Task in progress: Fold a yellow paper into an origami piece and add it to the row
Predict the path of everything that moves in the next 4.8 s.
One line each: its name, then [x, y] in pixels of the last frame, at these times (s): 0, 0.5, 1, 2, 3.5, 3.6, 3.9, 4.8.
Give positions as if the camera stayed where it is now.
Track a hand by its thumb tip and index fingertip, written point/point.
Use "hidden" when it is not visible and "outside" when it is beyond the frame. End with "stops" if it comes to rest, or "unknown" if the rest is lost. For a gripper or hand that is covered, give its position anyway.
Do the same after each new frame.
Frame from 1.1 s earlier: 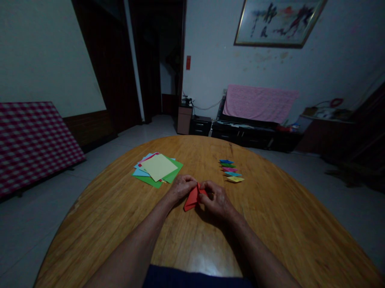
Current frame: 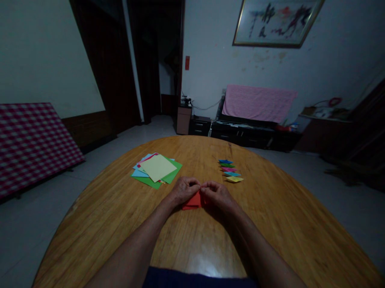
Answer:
right hand: [201, 189]/[201, 190] [203, 187]/[205, 189] [204, 186]/[202, 190] [204, 191]/[204, 190] [202, 198]/[201, 193] [202, 197]/[201, 192] [204, 197]/[201, 194] [205, 196]/[200, 199]

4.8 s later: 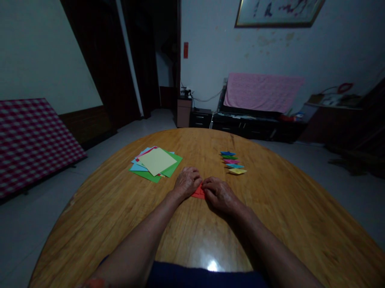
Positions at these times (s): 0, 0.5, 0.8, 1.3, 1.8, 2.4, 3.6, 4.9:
left hand: [200, 179]/[200, 182] [200, 179]/[200, 181] [199, 179]/[200, 181] [190, 192]/[193, 189] [192, 192]/[194, 189] [195, 191]/[197, 193] [198, 190]/[202, 190] [198, 190]/[201, 191]
right hand: [206, 189]/[201, 192] [207, 190]/[200, 193] [206, 191]/[198, 192] [206, 192]/[199, 192] [206, 191]/[200, 189] [208, 195]/[202, 193] [210, 193]/[200, 192] [213, 196]/[206, 195]

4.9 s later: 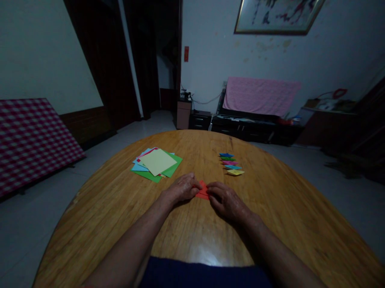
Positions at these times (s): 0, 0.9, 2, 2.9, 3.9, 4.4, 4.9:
left hand: [197, 190]/[200, 192] [200, 189]/[200, 191] [199, 191]/[200, 189] [194, 190]/[195, 193] [195, 183]/[196, 182] stops
right hand: [212, 196]/[205, 195] [213, 198]/[204, 197] [208, 186]/[201, 187] [205, 191]/[200, 190] [205, 194]/[203, 194] [204, 190]/[201, 187] [202, 187]/[199, 185]

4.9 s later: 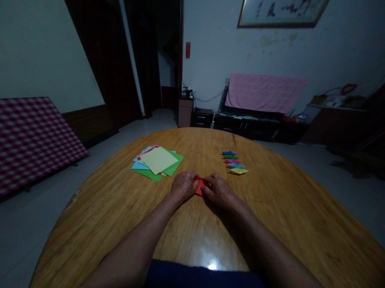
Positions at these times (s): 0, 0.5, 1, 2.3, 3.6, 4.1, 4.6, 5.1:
left hand: [196, 181]/[198, 179] [197, 183]/[199, 184] [198, 182]/[200, 184] [198, 185]/[201, 185] [199, 188]/[197, 192] stops

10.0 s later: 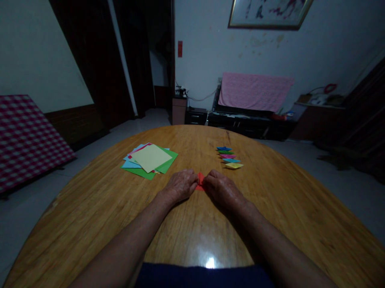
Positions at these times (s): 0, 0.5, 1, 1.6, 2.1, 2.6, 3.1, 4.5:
left hand: [196, 182]/[195, 185] [196, 183]/[196, 185] [198, 183]/[197, 186] [195, 183]/[196, 189] [197, 182]/[198, 185] [198, 182]/[198, 185] [197, 182]/[196, 189] [186, 182]/[186, 188]

